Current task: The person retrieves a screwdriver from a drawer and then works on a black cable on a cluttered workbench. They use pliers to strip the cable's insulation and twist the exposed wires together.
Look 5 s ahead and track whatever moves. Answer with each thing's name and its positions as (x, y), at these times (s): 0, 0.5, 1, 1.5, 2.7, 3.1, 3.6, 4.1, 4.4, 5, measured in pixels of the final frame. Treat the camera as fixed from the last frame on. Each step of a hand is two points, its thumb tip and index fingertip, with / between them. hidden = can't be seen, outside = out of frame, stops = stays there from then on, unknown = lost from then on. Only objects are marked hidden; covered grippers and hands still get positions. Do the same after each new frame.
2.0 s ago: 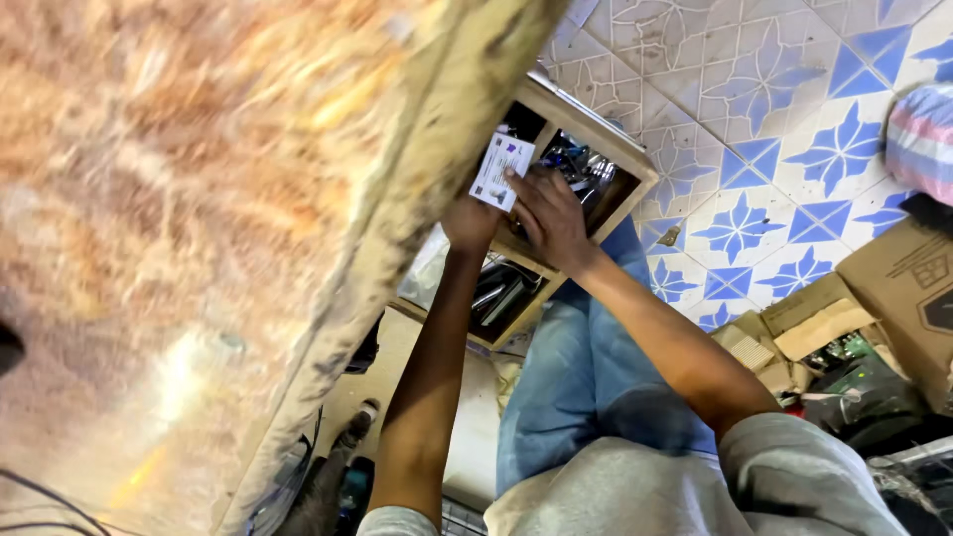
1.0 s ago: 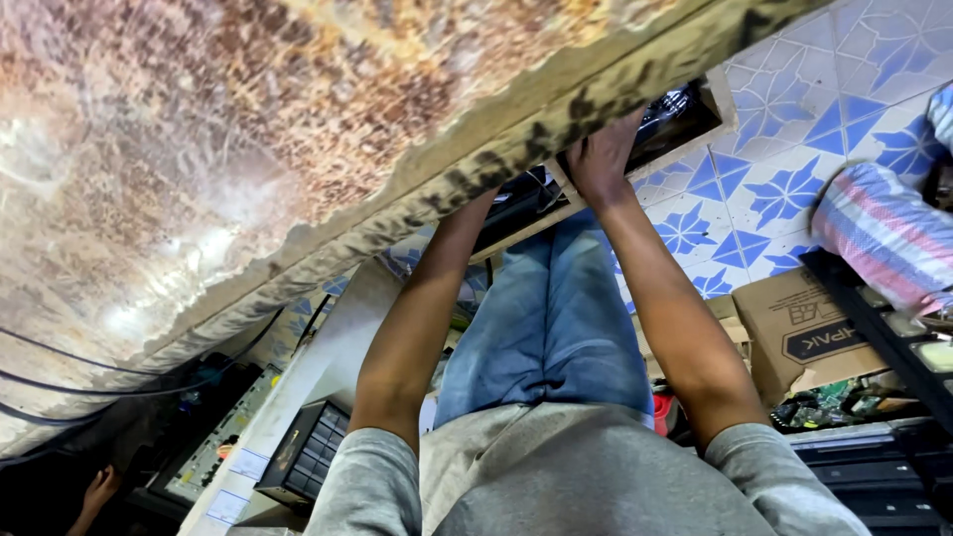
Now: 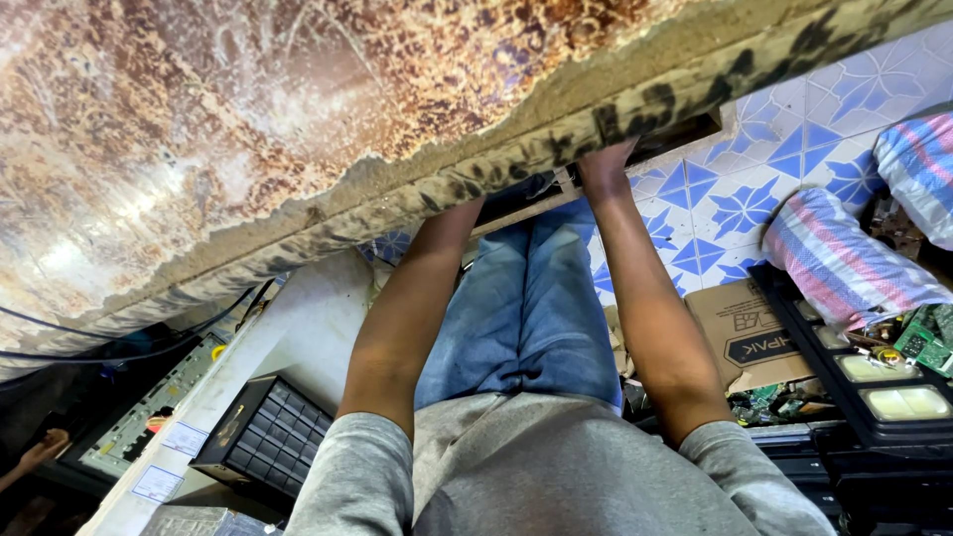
wooden drawer with compartments: (563, 179) (563, 179) (563, 179) (563, 179) (548, 166) (561, 172) (575, 170) (556, 195) hidden hidden
white printed card: hidden hidden (594, 57) (568, 53) hidden hidden hidden hidden hidden hidden
thin black cable with yellow plug: hidden hidden hidden hidden hidden (537, 195) (538, 206) (542, 244) (545, 267) (504, 286)
left hand: (421, 183)/(404, 179) (534, 91)/(500, 103) (551, 66)/(512, 92) (494, 73)/(499, 58) (425, 166)/(433, 198) (525, 184)/(538, 171) (530, 204)/(539, 211) (516, 294)/(518, 303) (502, 306)/(495, 317) (404, 345)/(401, 354)
right hand: (591, 98)/(624, 64) (606, 90)/(655, 60) (611, 66)/(660, 31) (615, 73)/(662, 34) (602, 156)/(601, 138) (579, 165)/(567, 158) (569, 219)/(554, 204) (589, 163)/(581, 161) (586, 171)/(577, 171) (593, 195)/(581, 197)

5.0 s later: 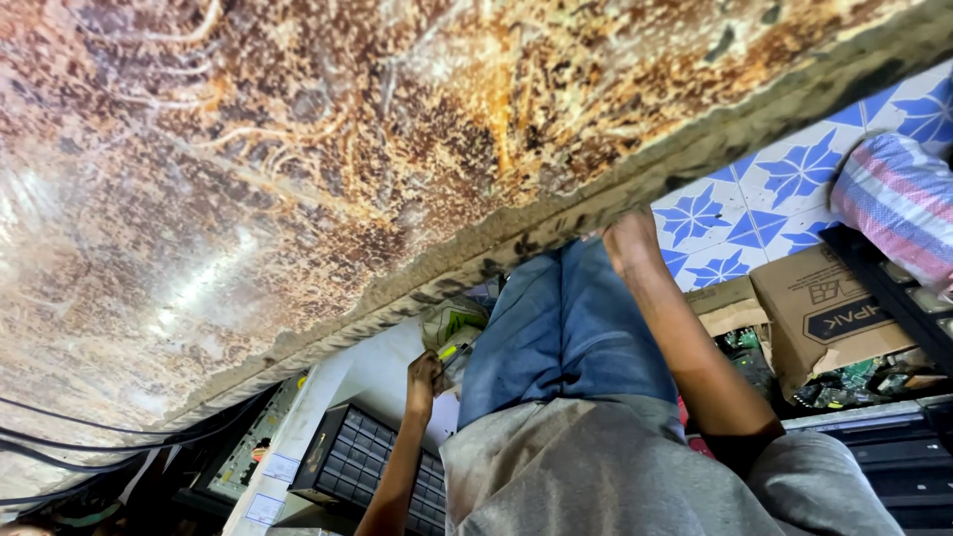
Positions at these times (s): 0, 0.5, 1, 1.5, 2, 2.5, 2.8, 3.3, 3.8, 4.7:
wooden drawer with compartments: hidden hidden hidden hidden hidden hidden hidden (540, 78) (540, 78) (571, 44)
thin black cable with yellow plug: (521, 295) (508, 301) (528, 311) (532, 319) (532, 309) (508, 293) (512, 257) (650, 169) (695, 71) outside
left hand: (437, 364)/(435, 374) (423, 388)/(425, 398) (411, 421)/(420, 436) (411, 423)/(418, 434) (428, 412)/(433, 425) (460, 377)/(464, 392) (480, 337)/(485, 346) (489, 289)/(490, 302) (523, 221)/(532, 225) (528, 193)/(536, 187)
right hand: (592, 190)/(579, 194) (596, 192)/(602, 210) (657, 174)/(662, 193) (681, 156)/(680, 179) (636, 181)/(627, 193) (573, 161)/(567, 148) (564, 124)/(582, 79) (758, 116)/(740, 111) (717, 8)/(706, 6) outside

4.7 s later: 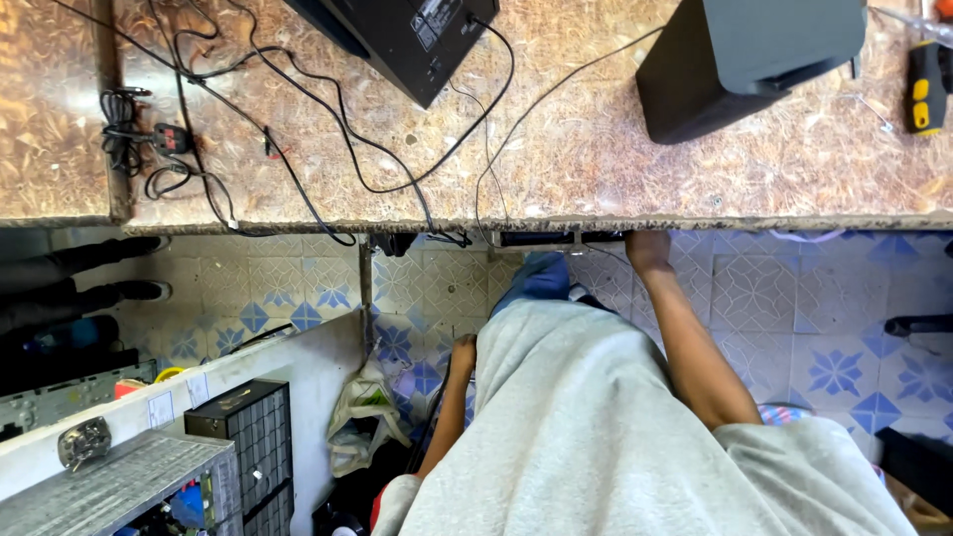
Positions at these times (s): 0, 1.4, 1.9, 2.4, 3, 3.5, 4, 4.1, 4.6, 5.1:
wooden drawer with compartments: (573, 240) (580, 235) (589, 256) (595, 269) (595, 269) (595, 269) (587, 255) (587, 243) (570, 208) (570, 208)
thin black cable with yellow plug: (596, 250) (508, 318) (509, 326) (509, 342) (505, 346) (507, 349) (506, 337) (509, 324) (550, 259) (561, 245)
left hand: (475, 328)/(481, 330) (465, 419)/(473, 428) (468, 387)/(479, 392) (472, 427)/(481, 435) (481, 408)/(488, 416) (482, 411)/(491, 417) (483, 389)/(491, 396) (485, 382)/(494, 390) (481, 355)/(489, 363) (473, 359)/(481, 367)
right hand: (628, 243)/(633, 249) (532, 226)/(541, 247) (534, 261)/(541, 265) (539, 259)/(555, 275) (544, 268)/(553, 269) (539, 274)/(539, 260) (569, 275)/(565, 257) (573, 268)/(567, 252) (627, 254)/(623, 240) (611, 221)/(602, 225)

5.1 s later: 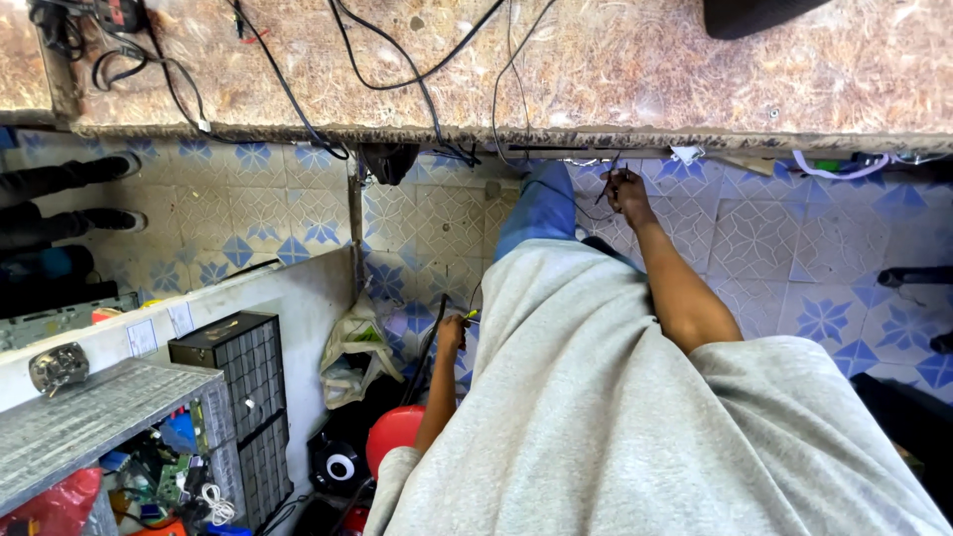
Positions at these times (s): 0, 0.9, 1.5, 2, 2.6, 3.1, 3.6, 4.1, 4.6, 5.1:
thin black cable with yellow plug: (558, 197) (565, 185) (496, 233) (443, 217) (464, 201) (444, 218) (458, 229) (432, 160) (437, 161) (438, 172)
left hand: (461, 315)/(469, 324) (463, 296)/(474, 305) (424, 246)/(440, 257) (443, 213)/(444, 189) (456, 193)/(463, 175) (407, 189)/(408, 178) (137, 181)/(139, 172) (383, 149)/(422, 142) (411, 163)/(405, 145) (418, 172)/(410, 139)
right hand: (614, 171)/(604, 175) (652, 159)/(636, 159) (558, 250)/(539, 267) (482, 216)/(467, 227) (488, 205)/(481, 235) (479, 248)/(492, 295) (485, 263)/(485, 292) (469, 176)/(459, 161) (479, 168)/(462, 152) (464, 161)/(455, 185)

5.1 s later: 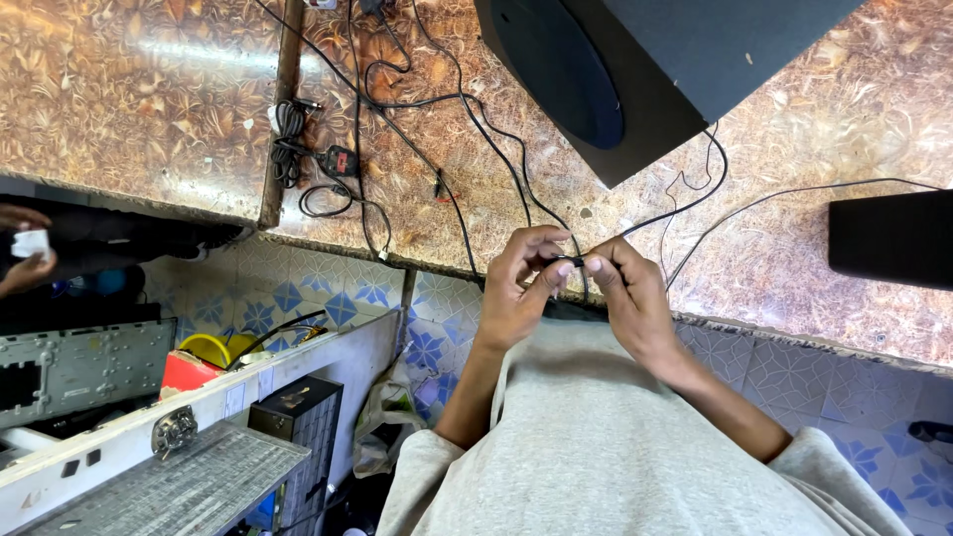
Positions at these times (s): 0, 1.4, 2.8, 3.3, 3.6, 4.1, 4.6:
thin black cable with yellow plug: (578, 262) (598, 274) (589, 268) (586, 271) (585, 272) (591, 269) (596, 304)
left hand: (566, 261)/(564, 235) (371, 211)/(391, 197) (582, 268)/(592, 258) (579, 268)/(590, 257) (579, 276)/(586, 267) (589, 268)/(596, 258) (586, 304)/(592, 311)
right hand: (598, 256)/(584, 272) (616, 273)/(596, 293) (607, 278)/(602, 270) (602, 273)/(589, 273) (597, 274)/(593, 270) (606, 262)/(598, 266) (605, 303)/(602, 313)

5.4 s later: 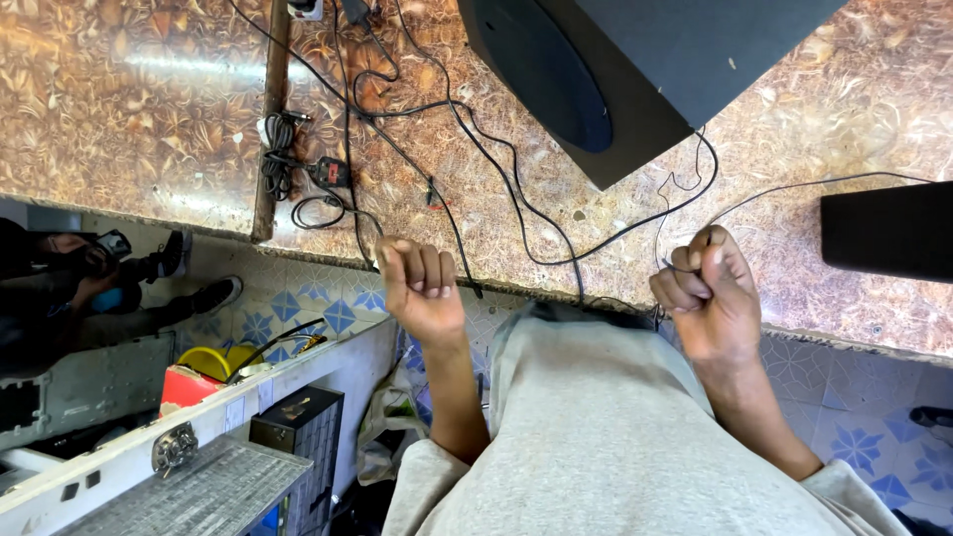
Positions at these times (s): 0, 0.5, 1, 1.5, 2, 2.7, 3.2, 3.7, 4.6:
thin black cable with yellow plug: (673, 275) (632, 274) (611, 275) (593, 277) (661, 285) (611, 280) (593, 288) (588, 283) (735, 289)
left hand: (389, 249)/(401, 248) (518, 228)/(517, 202) (592, 280)/(600, 267) (571, 278)/(585, 277) (420, 226)/(428, 215) (544, 239)/(555, 218) (580, 279)/(589, 273) (552, 250)/(562, 244) (437, 198)/(440, 176)
right hand: (717, 247)/(702, 260) (646, 261)/(639, 264) (623, 267)/(617, 265) (603, 279)/(592, 279) (671, 284)/(658, 278) (621, 282)/(610, 279) (598, 285)/(587, 282) (600, 282)/(588, 283) (744, 283)/(746, 270)

